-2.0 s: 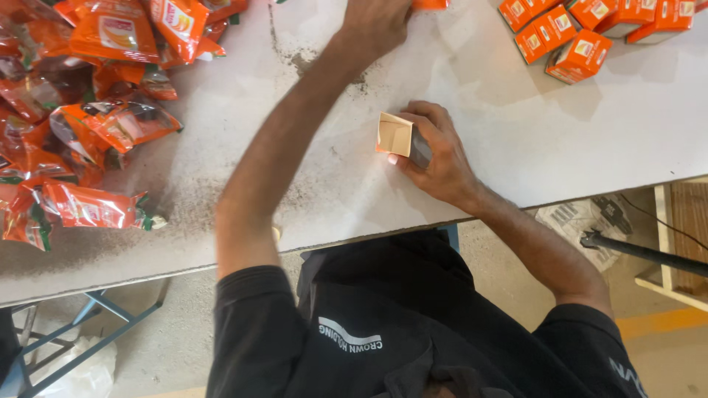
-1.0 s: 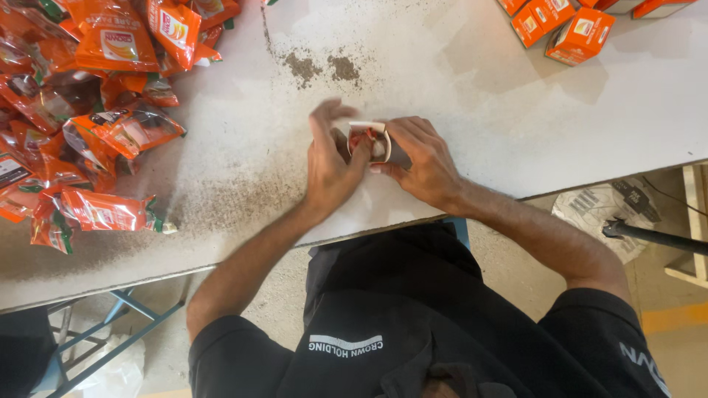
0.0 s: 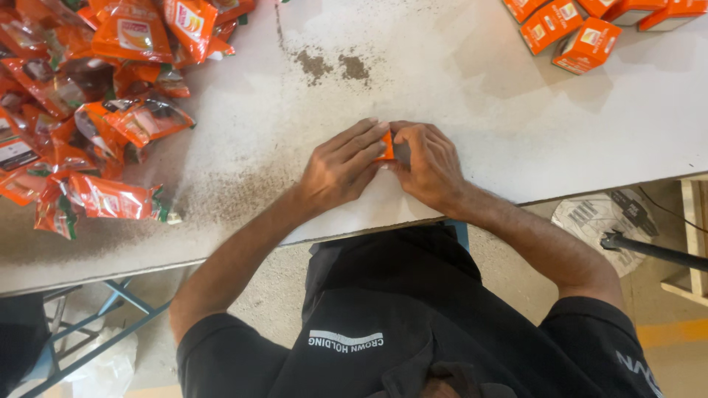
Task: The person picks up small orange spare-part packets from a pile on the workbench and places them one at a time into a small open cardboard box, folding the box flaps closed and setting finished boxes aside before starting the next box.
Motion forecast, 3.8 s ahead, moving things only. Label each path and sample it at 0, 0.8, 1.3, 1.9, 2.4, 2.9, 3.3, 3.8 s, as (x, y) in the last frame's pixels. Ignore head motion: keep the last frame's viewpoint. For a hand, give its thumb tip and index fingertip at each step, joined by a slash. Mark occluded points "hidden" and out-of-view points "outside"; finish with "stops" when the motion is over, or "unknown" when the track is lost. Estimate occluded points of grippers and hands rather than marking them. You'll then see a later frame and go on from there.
small orange cardboard box: (388, 146) (484, 1) stops
small orange cardboard box: hidden hidden (383, 121) (387, 143) (399, 146) (393, 144) (389, 139) (384, 131)
orange spare-part packet: hidden hidden hidden (324, 27) (371, 154) (382, 136) (385, 140) (387, 135)
right hand: (388, 163)/(400, 140) (381, 146)/(403, 94) (382, 152)/(392, 100) (382, 167)/(387, 123) (385, 160)/(386, 123) (384, 164)/(388, 125) (380, 164)/(385, 120) (382, 159)/(396, 117)

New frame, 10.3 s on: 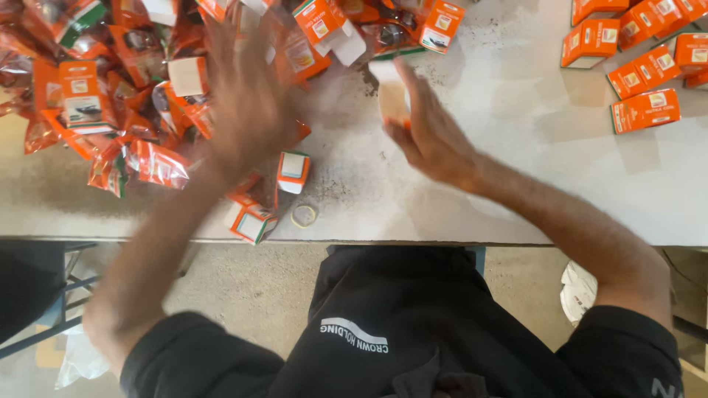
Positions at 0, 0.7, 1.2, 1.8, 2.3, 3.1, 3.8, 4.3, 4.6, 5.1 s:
small orange cardboard box: (393, 94) (535, 32) (462, 136) (453, 172) (444, 192) (417, 177) (425, 183) (417, 184) (522, 131) (612, 81)
orange spare-part packet: (392, 38) (392, 38) (410, 57) (383, 147) (426, 179) (409, 178) hidden hidden hidden hidden
small orange cardboard box: hidden hidden (319, 126) (319, 126) (319, 126) (319, 126) (319, 126) (319, 126) (319, 126) (475, 168)
right hand: (381, 123)/(408, 57) (504, 44)/(534, 25) (453, 156)/(471, 120) (433, 194)/(461, 159) (421, 202)/(432, 168) (420, 204)/(421, 171) (420, 200)/(439, 178) (418, 201)/(431, 163) (474, 173)/(518, 138) (445, 187)/(485, 146)

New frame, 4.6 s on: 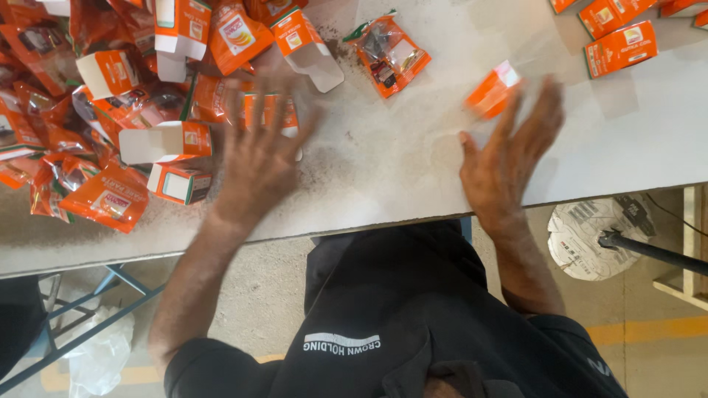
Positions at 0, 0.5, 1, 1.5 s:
small orange cardboard box: (493, 90) (583, 22) stops
small orange cardboard box: (269, 114) (447, 137) (421, 158) (417, 162)
orange spare-part packet: (391, 55) (391, 55) (374, 131) (408, 158)
left hand: (295, 143)/(322, 115) (404, 122)/(417, 88) (362, 144)/(366, 127) (408, 172)/(406, 151)
right hand: (449, 141)/(490, 98) (421, 159)/(457, 111) (404, 176)/(423, 141) (395, 179)/(408, 142)

